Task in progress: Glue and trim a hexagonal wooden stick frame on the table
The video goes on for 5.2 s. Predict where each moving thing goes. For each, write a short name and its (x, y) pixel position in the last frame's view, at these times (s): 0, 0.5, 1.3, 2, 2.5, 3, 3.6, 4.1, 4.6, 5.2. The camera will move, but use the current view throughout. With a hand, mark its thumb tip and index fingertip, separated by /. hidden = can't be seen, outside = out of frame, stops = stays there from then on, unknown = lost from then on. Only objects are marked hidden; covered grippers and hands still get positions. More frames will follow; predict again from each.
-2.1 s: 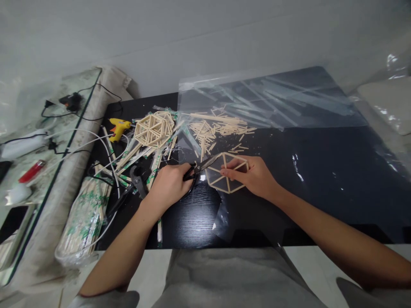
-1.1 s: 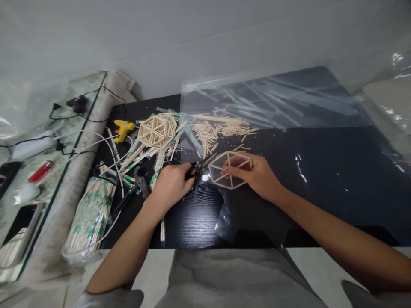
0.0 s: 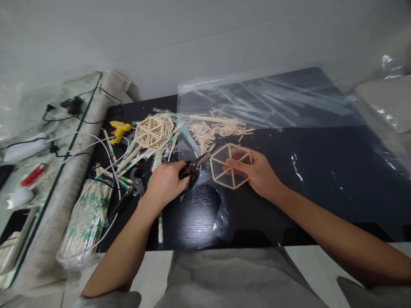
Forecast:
black-handled scissors: (195, 165) (197, 166) (199, 169) (197, 169) (197, 172) (198, 173) (199, 175) (200, 177) (201, 176) (196, 170)
hexagonal wooden stick frame with clear film: (231, 167) (231, 167) (223, 176) (228, 174) (232, 176) (232, 177) (230, 181) (227, 186) (226, 188) (228, 176)
left hand: (188, 172)/(185, 176) (188, 173)/(185, 176) (190, 176)/(190, 176) (187, 177)/(187, 178) (188, 178)/(186, 180) (188, 180)/(187, 182) (190, 182)/(188, 184) (190, 183)/(190, 186) (191, 185)/(192, 186) (188, 178)/(186, 181)
right hand: (226, 160)/(231, 157) (225, 161)/(231, 159) (218, 172)/(222, 171) (220, 172)/(223, 170) (223, 175)/(225, 174) (223, 176)/(225, 176) (221, 180)/(222, 180) (217, 185)/(219, 185) (216, 188)/(219, 188) (224, 178)/(223, 168)

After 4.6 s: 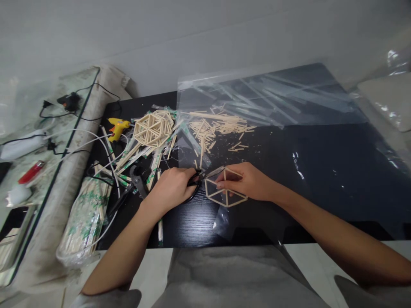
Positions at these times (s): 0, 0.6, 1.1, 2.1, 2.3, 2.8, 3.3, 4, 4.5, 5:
black-handled scissors: (200, 175) (196, 168) (187, 162) (183, 159) (183, 159) (190, 160) stops
hexagonal wooden stick frame with clear film: (226, 187) (228, 174) (226, 173) (227, 175) (227, 174) (233, 164) (234, 168) (234, 168) (234, 168) (234, 161)
left hand: (190, 183)/(191, 185) (187, 176)/(185, 179) (200, 166)/(193, 171) (204, 178)/(191, 172) (205, 175)/(190, 172) (192, 166)/(181, 166) (194, 167)/(185, 166) (198, 170)/(186, 168) (196, 168)/(183, 169) (197, 169)/(182, 173)
right hand: (216, 186)/(218, 186) (224, 176)/(223, 166) (221, 174)/(227, 165) (219, 176)/(222, 170) (220, 175)/(222, 170) (229, 160)/(232, 156) (229, 166)/(231, 161) (229, 165)/(231, 160) (229, 166)/(231, 160) (228, 161)/(232, 157)

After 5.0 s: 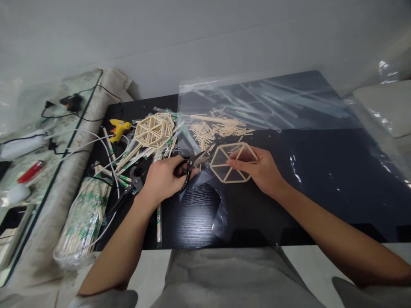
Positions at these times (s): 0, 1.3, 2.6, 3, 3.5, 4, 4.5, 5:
hexagonal wooden stick frame with clear film: (233, 163) (227, 169) (224, 168) (221, 168) stops
left hand: (197, 171)/(181, 174) (203, 172)/(189, 176) (205, 172)/(192, 179) (203, 171)/(190, 177) stops
right hand: (227, 163)/(231, 159) (220, 171)/(224, 167) (222, 167)/(221, 163) (220, 169)/(219, 164) stops

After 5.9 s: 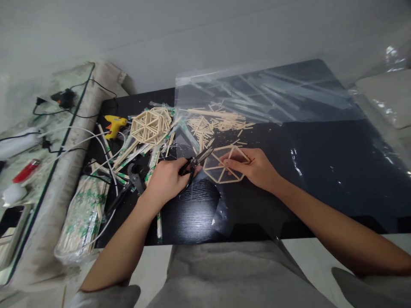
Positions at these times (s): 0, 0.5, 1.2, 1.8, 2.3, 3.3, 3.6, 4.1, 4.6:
black-handled scissors: (193, 163) (194, 165) (195, 169) (195, 170) (196, 170) (198, 172) (197, 172) (187, 159) (184, 156)
hexagonal wooden stick frame with clear film: (225, 164) (229, 165) (228, 172) (225, 175) (224, 177) (223, 180) (223, 180) (225, 177) (226, 183)
left hand: (198, 168)/(184, 177) (188, 172)/(184, 177) (187, 174)/(184, 180) (186, 176)/(186, 180) (185, 178)/(186, 180) (186, 179)/(187, 181) (187, 178)/(187, 181) (192, 165)/(178, 176) (183, 149)/(197, 172)
right hand: (222, 162)/(220, 160) (224, 163)/(222, 162) (222, 170)/(223, 172) (220, 173)/(219, 174) (218, 176)/(218, 176) (217, 179)/(217, 181) (217, 180)/(216, 180) (219, 164)/(219, 170) (222, 159)/(221, 171)

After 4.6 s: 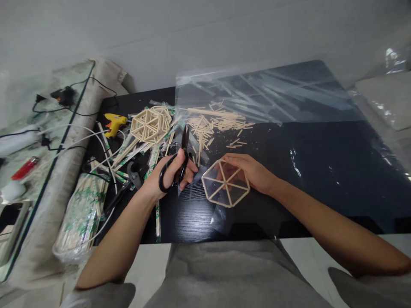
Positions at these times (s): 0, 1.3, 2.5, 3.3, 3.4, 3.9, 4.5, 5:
black-handled scissors: (184, 155) (193, 163) (191, 161) (172, 150) stops
hexagonal wooden stick frame with clear film: (225, 182) (232, 184) (223, 189) (212, 172) (211, 171) (212, 173) (215, 161) (215, 161)
left hand: (183, 148)/(196, 171) (196, 162)/(200, 187) (209, 178)/(200, 174) (196, 160)/(185, 158) (195, 159)/(184, 157) (194, 156)/(186, 158) (196, 158)/(190, 161) (196, 159)/(189, 159)
right hand: (222, 158)/(220, 170) (224, 171)/(215, 161) (215, 184)/(210, 171) (222, 166)/(218, 149) (223, 165)/(219, 148) (222, 165)/(219, 151) (227, 154)/(227, 143) (228, 154)/(227, 143)

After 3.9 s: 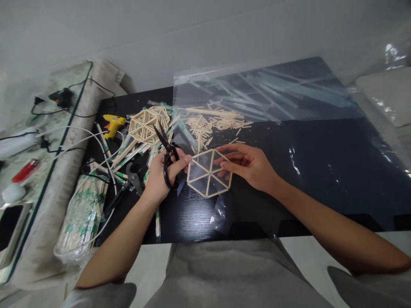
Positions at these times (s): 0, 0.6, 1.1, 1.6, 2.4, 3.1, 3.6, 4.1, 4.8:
black-handled scissors: (169, 149) (170, 149) (168, 148) (170, 149) (190, 159) stops
hexagonal wooden stick frame with clear film: (210, 173) (213, 161) (213, 161) (214, 163) (223, 154) stops
left hand: (192, 156)/(184, 159) (194, 158)/(189, 161) (194, 159)/(187, 159) (194, 159)/(187, 158) (188, 166)/(180, 170) (186, 166)/(182, 170) stops
right hand: (220, 165)/(217, 151) (225, 154)/(225, 142) (226, 154)/(225, 142) (222, 161)/(221, 149) (223, 157)/(223, 150) (223, 157)/(223, 150) (222, 158)/(222, 150) stops

